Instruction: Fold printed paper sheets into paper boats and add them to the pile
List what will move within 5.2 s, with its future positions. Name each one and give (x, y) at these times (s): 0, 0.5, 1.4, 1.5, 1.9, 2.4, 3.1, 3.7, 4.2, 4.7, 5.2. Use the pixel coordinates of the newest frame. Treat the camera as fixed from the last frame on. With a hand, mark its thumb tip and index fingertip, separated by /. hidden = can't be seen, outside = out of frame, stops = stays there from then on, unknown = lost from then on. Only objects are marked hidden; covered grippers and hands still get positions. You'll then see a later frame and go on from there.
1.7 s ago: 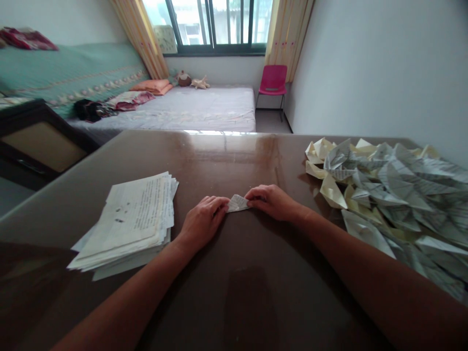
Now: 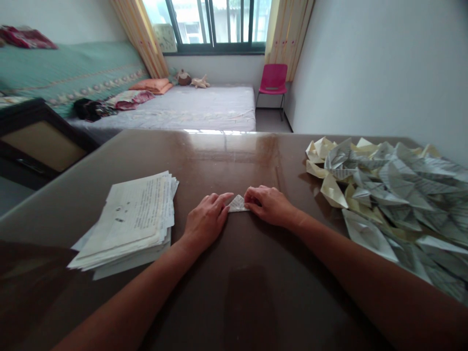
small printed paper boat: (238, 204) (238, 203) (237, 205) (237, 204) (239, 201) (230, 201) (231, 206) (229, 209) (233, 219) stops
left hand: (228, 208)/(233, 197) (226, 220)/(238, 207) (220, 214)/(230, 206) (219, 214)/(229, 205) (221, 213)/(229, 206) (226, 211)/(231, 198) (229, 210)/(231, 192) (226, 215)/(230, 190) (223, 219)/(227, 217) (226, 228)/(234, 223) (224, 237)/(237, 227)
right hand: (247, 204)/(248, 204) (251, 214)/(246, 212) (240, 210)/(235, 192) (241, 209)/(234, 193) (243, 207)/(240, 192) (236, 207)/(229, 200) (233, 213)/(225, 207) (236, 213)/(224, 202) (244, 216)/(237, 214) (243, 222)/(240, 223) (238, 218)/(231, 210)

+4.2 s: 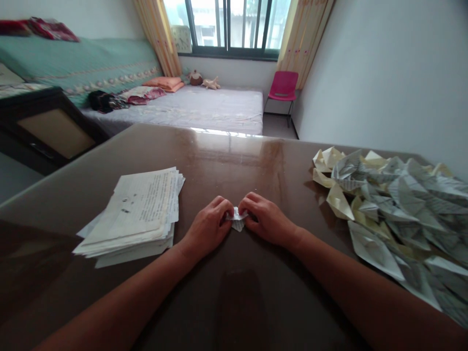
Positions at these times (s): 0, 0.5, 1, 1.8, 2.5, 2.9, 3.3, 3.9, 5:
small printed paper boat: (237, 220) (237, 219) (236, 219) (240, 219) (235, 218) (233, 208) (238, 217) (238, 216) (236, 202)
left hand: (226, 219)/(231, 218) (230, 228)/(237, 224) (227, 237)/(241, 228) (234, 231)/(237, 228) (231, 214)/(235, 213) (224, 202)/(226, 203) (232, 212)/(234, 213) (230, 210)/(230, 213) (222, 199)/(223, 201)
right hand: (248, 218)/(241, 216) (247, 224)/(244, 225) (242, 220)/(236, 212) (241, 222)/(239, 211) (241, 212)/(241, 217) (244, 204)/(245, 210) (242, 208)/(240, 212) (245, 204)/(243, 211) (249, 193)/(249, 195)

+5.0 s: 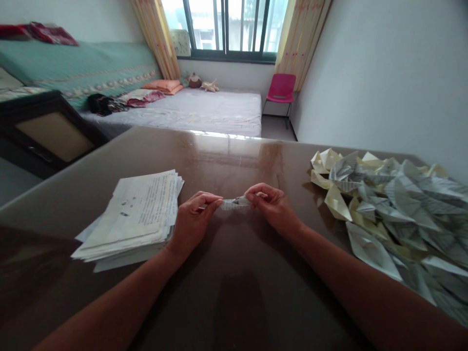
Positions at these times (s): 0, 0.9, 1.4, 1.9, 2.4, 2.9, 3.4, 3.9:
small printed paper boat: (235, 204) (234, 199) (240, 206) (235, 208) (236, 205) (247, 223) (256, 243) (278, 233)
left hand: (221, 201)/(222, 203) (227, 208)/(221, 210) (229, 210)/(222, 214) (229, 211)/(222, 214) (223, 213)/(224, 206) (236, 229)/(239, 231) (243, 252)/(246, 254) (242, 236)/(248, 212)
right hand: (248, 195)/(248, 198) (250, 195)/(248, 195) (241, 213)/(242, 194) (242, 209)/(242, 209) (242, 211)/(245, 197) (256, 223)/(259, 224) (260, 238)/(262, 239) (289, 243)/(287, 243)

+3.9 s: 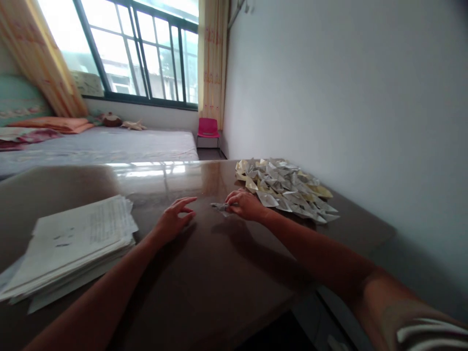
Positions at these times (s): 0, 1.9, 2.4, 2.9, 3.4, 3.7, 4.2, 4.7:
right hand: (230, 210)/(229, 211) (240, 231)/(239, 235) (241, 233)/(239, 236) (241, 233)/(240, 237) (241, 233)/(240, 237) (239, 234)/(238, 237) (208, 235)/(214, 238) (102, 255)/(95, 250)

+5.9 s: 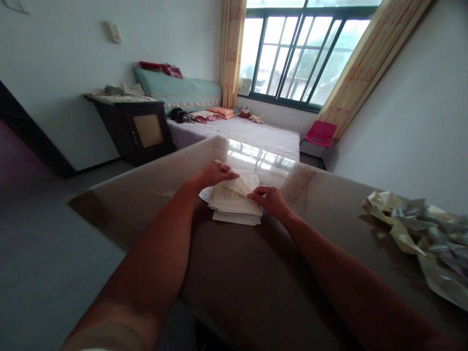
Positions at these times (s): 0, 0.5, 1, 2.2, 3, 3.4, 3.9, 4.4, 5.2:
cream printed paper sheet: (241, 185) (244, 182) (259, 181) (253, 181) (237, 164) (242, 178) (246, 183) (250, 177) (312, 191)
white printed paper sheet: (231, 198) (231, 198) (236, 188) stops
left hand: (238, 177)/(232, 183) (236, 177)/(235, 180) (236, 182)/(233, 160) (236, 172)/(234, 175) (220, 158)/(220, 162) (230, 168)/(229, 173) (233, 171)/(231, 176) (244, 171)/(238, 180) (304, 189)/(302, 203)
right hand: (250, 195)/(251, 199) (251, 196)/(254, 198) (268, 179)/(267, 183) (282, 177)/(283, 175) (253, 188)/(250, 184) (235, 197)/(234, 197) (237, 198)/(242, 201) (248, 186)/(247, 182) (298, 210)/(299, 211)

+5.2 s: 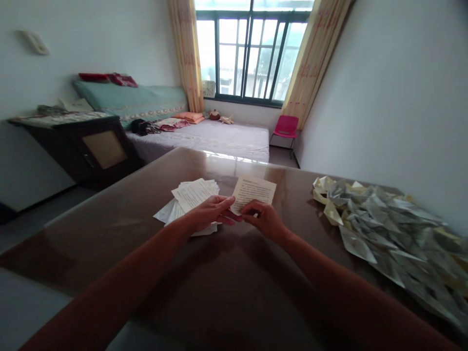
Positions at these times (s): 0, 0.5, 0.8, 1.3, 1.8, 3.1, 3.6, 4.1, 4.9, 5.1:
cream printed paper sheet: (253, 196) (269, 198) (269, 203) (269, 204) (270, 204) (260, 203) (255, 195) (257, 195) (278, 224) (267, 206)
left hand: (237, 200)/(242, 210) (263, 209)/(264, 208) (259, 213)/(261, 216) (259, 215)/(263, 218) (258, 215)/(258, 225) (243, 197)/(241, 199) (248, 201)/(237, 182) (241, 194)/(242, 195) (257, 212)/(260, 206) (254, 206)/(252, 213)
right hand: (240, 217)/(242, 217) (261, 207)/(260, 209) (258, 208)/(259, 213) (259, 210)/(260, 217) (257, 215)/(257, 217) (278, 200)/(276, 204) (270, 200)/(276, 207) (271, 200)/(277, 206) (274, 199)/(273, 207) (281, 191)/(274, 197)

